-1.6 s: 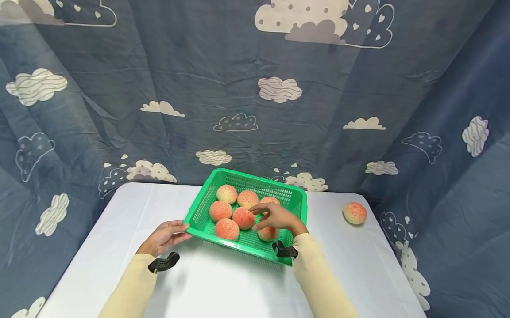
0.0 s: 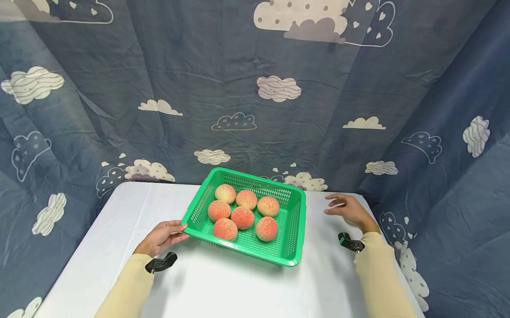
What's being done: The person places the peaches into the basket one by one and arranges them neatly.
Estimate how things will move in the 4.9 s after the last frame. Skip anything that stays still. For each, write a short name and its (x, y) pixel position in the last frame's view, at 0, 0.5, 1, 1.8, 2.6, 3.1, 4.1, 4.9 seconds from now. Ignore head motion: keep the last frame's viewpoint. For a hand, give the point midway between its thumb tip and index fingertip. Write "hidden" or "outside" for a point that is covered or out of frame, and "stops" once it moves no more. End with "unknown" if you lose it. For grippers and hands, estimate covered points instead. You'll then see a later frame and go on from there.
yellow and pink peach: (353, 213) (353, 213) (353, 212) (350, 214) (345, 216) (342, 217) (334, 216) (309, 218)
right hand: (330, 204) (355, 200) (357, 206) (353, 210) (348, 210) (345, 209) (337, 207) (312, 212)

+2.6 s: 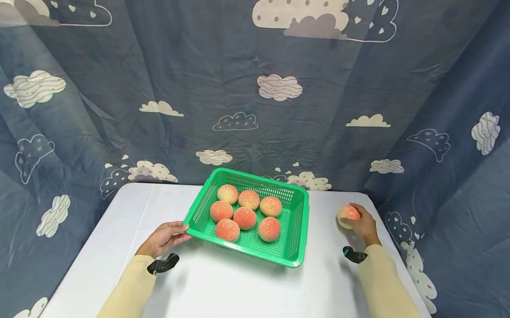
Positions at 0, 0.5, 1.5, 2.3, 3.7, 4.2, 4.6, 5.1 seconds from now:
yellow and pink peach: (349, 216) (346, 217) (337, 216) (311, 219) (267, 227) (252, 234) (254, 235) (254, 240)
right hand: (353, 210) (349, 209) (341, 207) (315, 212) (270, 220) (257, 228) (258, 233) (260, 239)

